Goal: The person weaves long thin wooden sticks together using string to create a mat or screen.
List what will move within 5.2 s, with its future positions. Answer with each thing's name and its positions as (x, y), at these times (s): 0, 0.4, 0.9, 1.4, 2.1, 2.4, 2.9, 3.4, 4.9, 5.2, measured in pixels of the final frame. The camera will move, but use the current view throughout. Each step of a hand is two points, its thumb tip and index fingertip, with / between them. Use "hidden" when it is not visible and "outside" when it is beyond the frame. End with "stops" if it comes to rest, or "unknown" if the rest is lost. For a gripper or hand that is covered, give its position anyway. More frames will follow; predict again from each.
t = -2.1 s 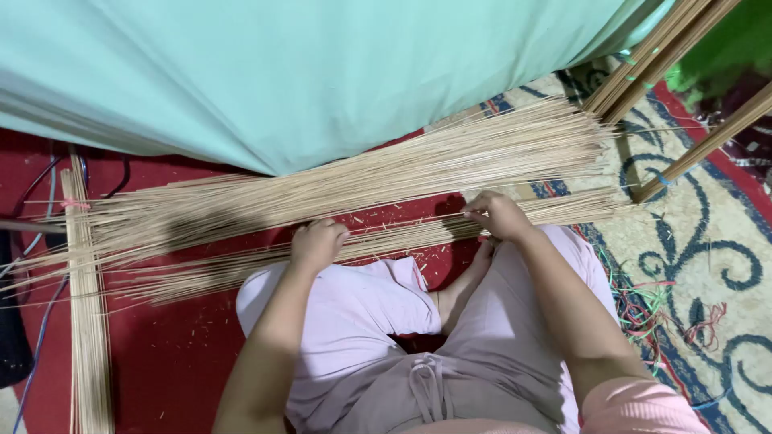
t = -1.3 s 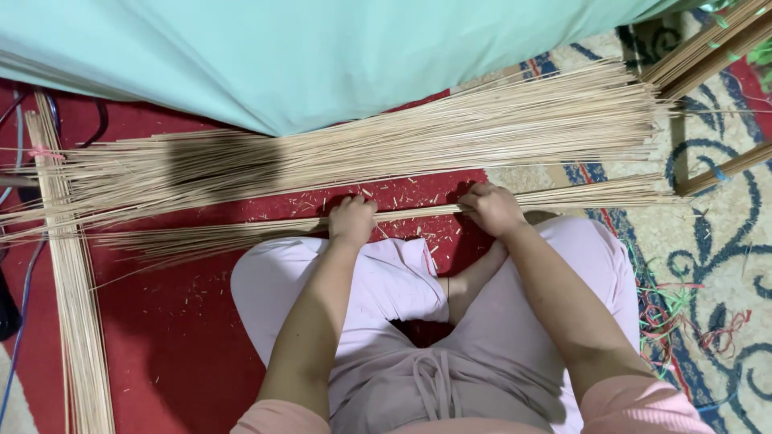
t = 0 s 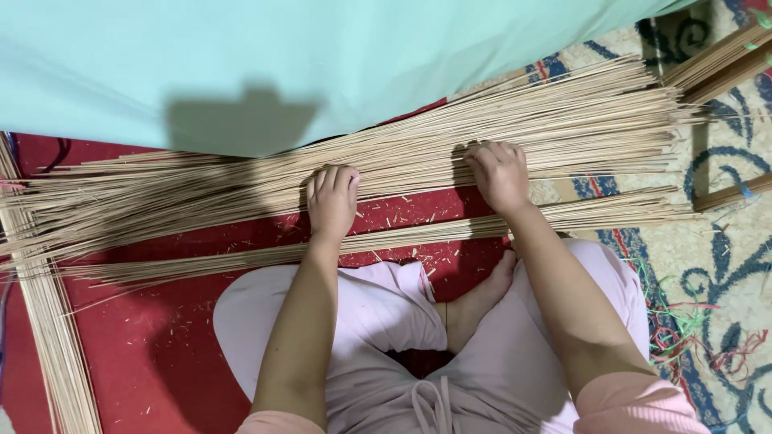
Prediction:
long thin wooden stick: (362, 176) (341, 252) (187, 415) outside outside outside outside (319, 433) outside outside
left hand: (358, 180)/(354, 178) (382, 249)/(376, 244) (344, 350)/(329, 343) (339, 367)/(333, 366) outside outside outside outside outside outside
right hand: (466, 161)/(469, 157) (452, 238)/(451, 236) (471, 331)/(469, 323) (543, 339)/(543, 337) outside (597, 412)/(583, 407) (512, 430)/(504, 428) (489, 427)/(475, 423) outside outside

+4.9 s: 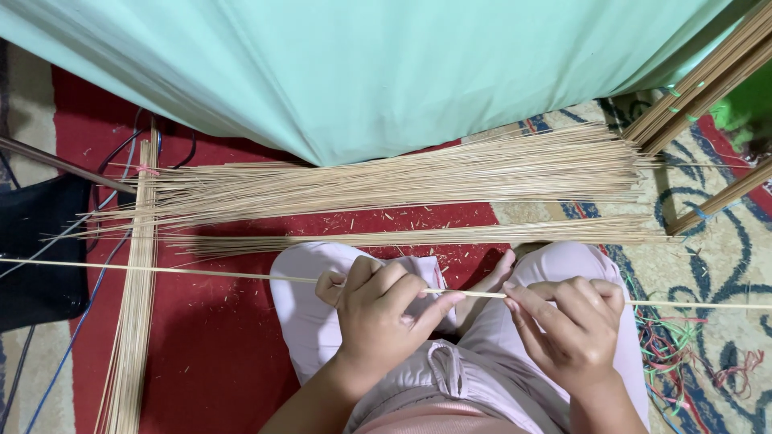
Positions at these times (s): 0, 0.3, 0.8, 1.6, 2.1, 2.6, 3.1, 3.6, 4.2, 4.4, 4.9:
long thin wooden stick: (416, 289) (419, 288) (422, 278) (418, 289) (426, 281) (441, 282) (439, 291) (464, 300) (461, 301) (466, 304) (469, 306)
left hand: (460, 292)/(412, 303) (445, 286)/(425, 292) (426, 282)/(423, 290) (430, 294)/(428, 298) (407, 280)/(395, 277) (439, 284)/(423, 286) (412, 283)/(395, 297) (483, 302)/(445, 311) (480, 311)/(444, 305) (481, 307)/(453, 311) (456, 309)/(452, 314)
right hand: (514, 297)/(509, 291) (512, 296)/(507, 288) (490, 282)/(485, 272) (496, 293)/(491, 283) (531, 282)/(526, 276) (545, 283)/(542, 281) (531, 293)/(531, 293) (507, 300)/(507, 294) (509, 304)/(511, 298) (509, 306)/(513, 302) (503, 308)/(506, 302)

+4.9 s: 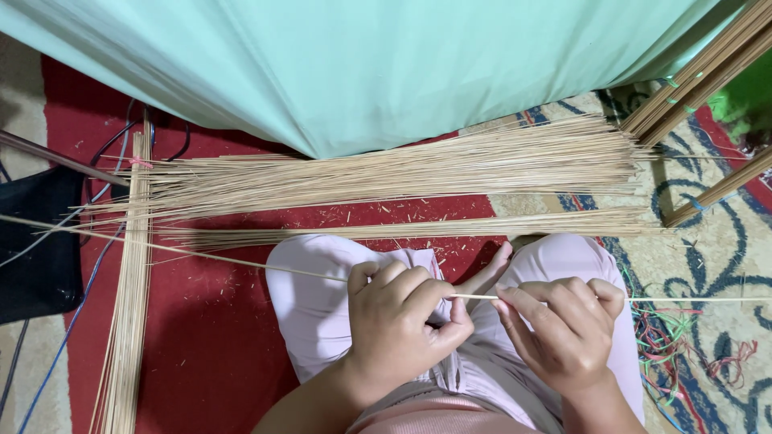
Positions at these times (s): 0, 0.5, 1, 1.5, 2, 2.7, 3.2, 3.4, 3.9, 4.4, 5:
long thin wooden stick: (464, 295) (465, 293) (459, 277) (458, 285) (466, 271) (454, 271) (470, 274) (477, 253) (498, 251) (529, 263) (557, 270)
left hand: (452, 298)/(448, 303) (456, 292)/(455, 293) (379, 275)/(368, 272) (386, 276)/(376, 289) (418, 269)/(408, 274) (360, 266)/(373, 269) (441, 276)/(422, 280) (375, 253)/(364, 247) (268, 235)/(255, 260) (221, 247)/(222, 275) (365, 270)/(365, 273)
right hand: (499, 297)/(502, 291) (499, 297)/(504, 290) (564, 277)/(564, 280) (553, 284)/(556, 290) (529, 273)/(535, 274) (532, 276)/(536, 278) (479, 281)/(465, 265) (552, 259)/(549, 254) (654, 261)/(647, 250) (641, 277)/(639, 270) (599, 281)/(597, 272)

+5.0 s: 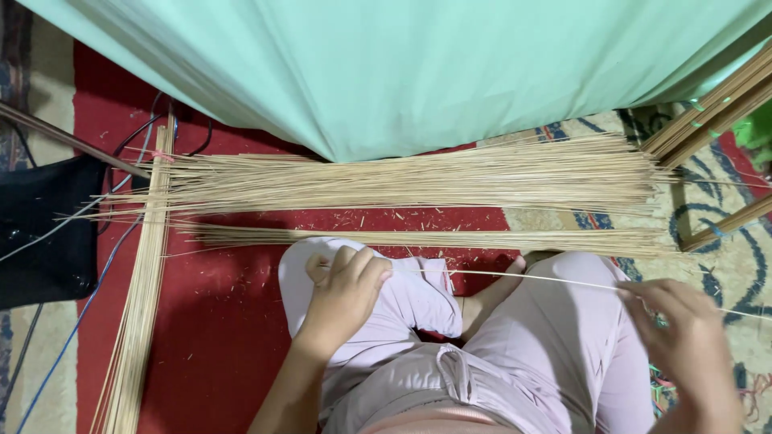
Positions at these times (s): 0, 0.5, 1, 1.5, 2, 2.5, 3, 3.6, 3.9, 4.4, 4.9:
long thin wooden stick: (579, 283) (566, 276) (556, 280) (536, 237) (446, 227) hidden hidden hidden hidden hidden hidden
long thin wooden stick: hidden hidden hidden hidden hidden hidden (398, 201) (390, 209) (362, 217) (336, 227) (296, 212)
left hand: (383, 273)/(383, 275) (346, 264)/(357, 275) (444, 294)/(438, 295) (341, 242)/(344, 229) (386, 229)/(381, 230) (394, 218)/(392, 211) (399, 207)/(396, 203) (406, 218)/(407, 215) (357, 225)/(356, 233) (420, 244)/(412, 237) (492, 244)/(459, 249)
right hand: (620, 297)/(619, 288) (621, 270)/(614, 268) (499, 288)/(494, 271) (532, 232)/(533, 226) (508, 227)/(507, 223) (499, 217)/(497, 212) (496, 205)/(497, 203) (511, 212)/(511, 209) (552, 236)/(553, 226) (532, 247)/(529, 239) (506, 251)/(505, 244)

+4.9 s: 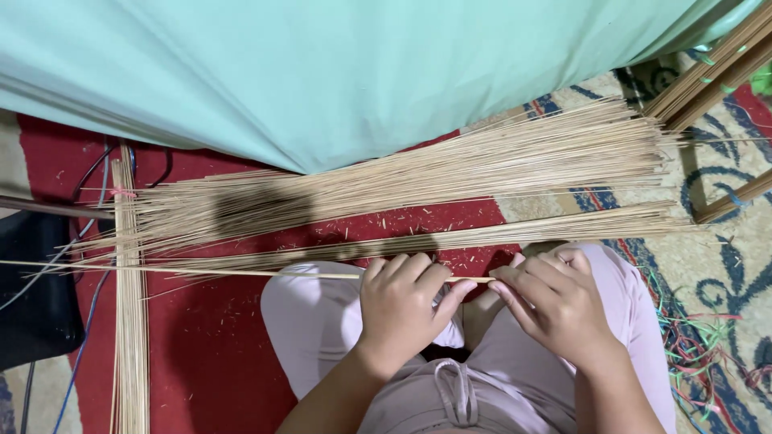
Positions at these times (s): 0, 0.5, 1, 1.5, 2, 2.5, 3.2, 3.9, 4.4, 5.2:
long thin wooden stick: (247, 272) (245, 275) (246, 274) (247, 273) (249, 264) (253, 283) (252, 276) (257, 284) (255, 278) (256, 290)
left hand: (477, 280)/(441, 287) (449, 294)/(431, 300) (447, 294)/(432, 301) (445, 299)/(429, 305) (463, 288)/(463, 279) (468, 294)/(464, 291) (463, 293)/(459, 290) (460, 295)/(461, 291) (454, 293)/(450, 295) (457, 304)/(446, 297)
right hand: (495, 282)/(494, 274) (490, 291)/(491, 282) (488, 294)/(491, 283) (486, 293)/(486, 282) (501, 290)/(501, 285) (497, 294)/(504, 294) (496, 296)/(506, 296) (496, 296)/(501, 289) (495, 299)/(501, 289) (496, 304)/(499, 294)

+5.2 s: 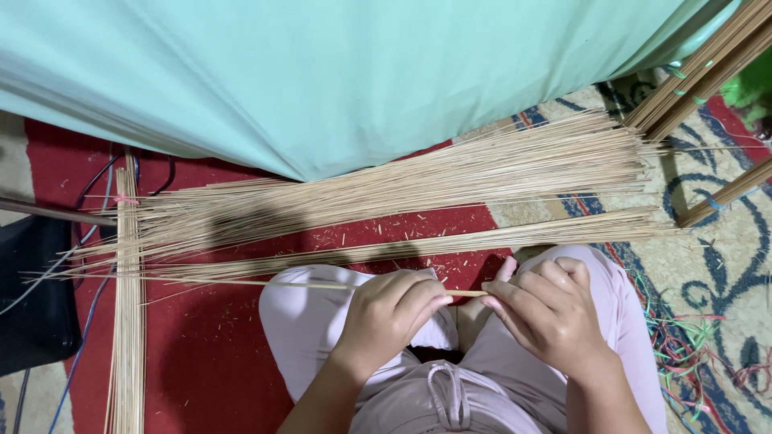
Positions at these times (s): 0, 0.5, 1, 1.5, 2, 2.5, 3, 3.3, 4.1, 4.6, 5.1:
long thin wooden stick: (259, 283) (255, 293) (251, 288) (250, 282) (242, 296) (239, 289) (241, 291) (241, 293) (245, 285) (244, 279) (243, 293)
left hand: (451, 296)/(440, 290) (429, 294)/(441, 296) (441, 297)/(437, 283) (433, 288)/(434, 296) (438, 292)/(445, 288) (432, 291)/(439, 293) (440, 290)/(435, 295) (439, 293)/(441, 286) (437, 287)/(440, 294) (431, 289)/(428, 289) (437, 295)/(434, 302)

